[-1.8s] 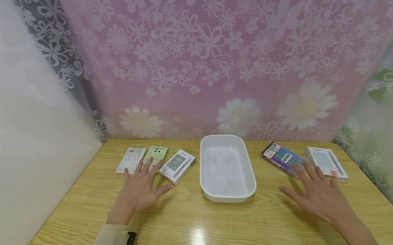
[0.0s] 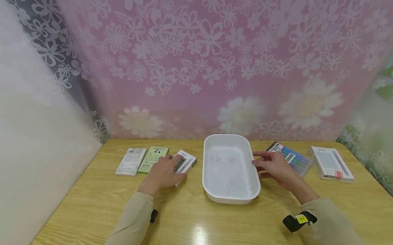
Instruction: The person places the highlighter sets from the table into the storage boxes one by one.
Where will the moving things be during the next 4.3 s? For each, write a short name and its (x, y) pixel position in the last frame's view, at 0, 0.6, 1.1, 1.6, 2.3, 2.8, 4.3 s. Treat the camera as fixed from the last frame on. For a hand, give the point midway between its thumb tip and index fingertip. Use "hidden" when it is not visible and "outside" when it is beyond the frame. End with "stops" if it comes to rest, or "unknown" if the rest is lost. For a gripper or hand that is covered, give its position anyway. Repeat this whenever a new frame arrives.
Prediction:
white highlighter box with gray-green panel: (180, 167) (181, 167) (182, 163) (185, 157) (198, 158) (216, 162) (230, 180)
left hand: (189, 166) (190, 166) (189, 163) (190, 161) (205, 162) (220, 167) (238, 184)

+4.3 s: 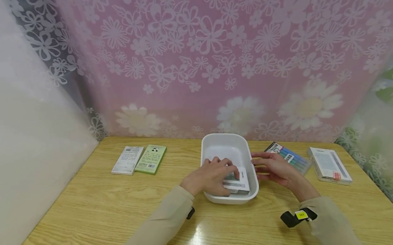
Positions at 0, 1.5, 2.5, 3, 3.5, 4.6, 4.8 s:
left hand: (237, 185) (235, 181) (219, 169) (203, 168) (187, 164) (171, 157) (171, 157)

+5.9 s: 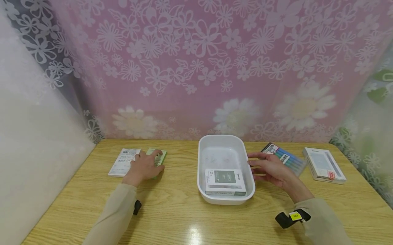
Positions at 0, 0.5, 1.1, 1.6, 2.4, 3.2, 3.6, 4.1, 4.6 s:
green panda highlighter box: (151, 160) (155, 160) (166, 156) (177, 156) (195, 159) (213, 162) (221, 165) (224, 171) (225, 177)
left hand: (168, 159) (169, 158) (179, 157) (188, 158) (205, 164) (222, 169) (229, 173) (233, 178) (235, 182)

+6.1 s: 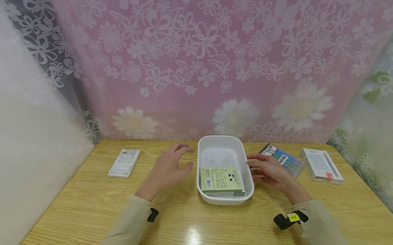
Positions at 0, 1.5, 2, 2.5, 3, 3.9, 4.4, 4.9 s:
white highlighter pack with printed text: (124, 163) (127, 161) (130, 161) (141, 152) (159, 146) (193, 141) (209, 139) (219, 142)
left hand: (198, 158) (137, 161) (138, 159) (150, 150) (166, 147) (198, 144) (213, 143) (224, 147)

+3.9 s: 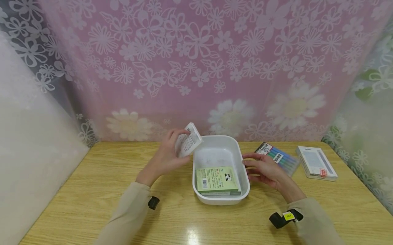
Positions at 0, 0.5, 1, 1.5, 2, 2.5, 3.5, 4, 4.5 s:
white highlighter pack with printed text: (187, 142) (204, 139) (214, 142) (219, 147) (219, 150) (219, 152) (218, 158) stops
left hand: (193, 145) (208, 144) (219, 147) (225, 150) (227, 152) (227, 154) (221, 160) (216, 149) (199, 154)

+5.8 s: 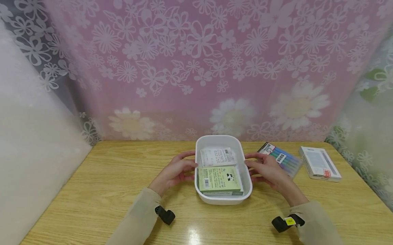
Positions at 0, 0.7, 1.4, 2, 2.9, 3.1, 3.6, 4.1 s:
clear pack of multicolored highlighters: (281, 159) (281, 159) (276, 158) (276, 158) (276, 159) (276, 159) (273, 153) (264, 144)
right hand: (248, 158) (247, 159) (269, 153) (276, 156) (276, 158) (275, 159) (273, 154) (265, 146)

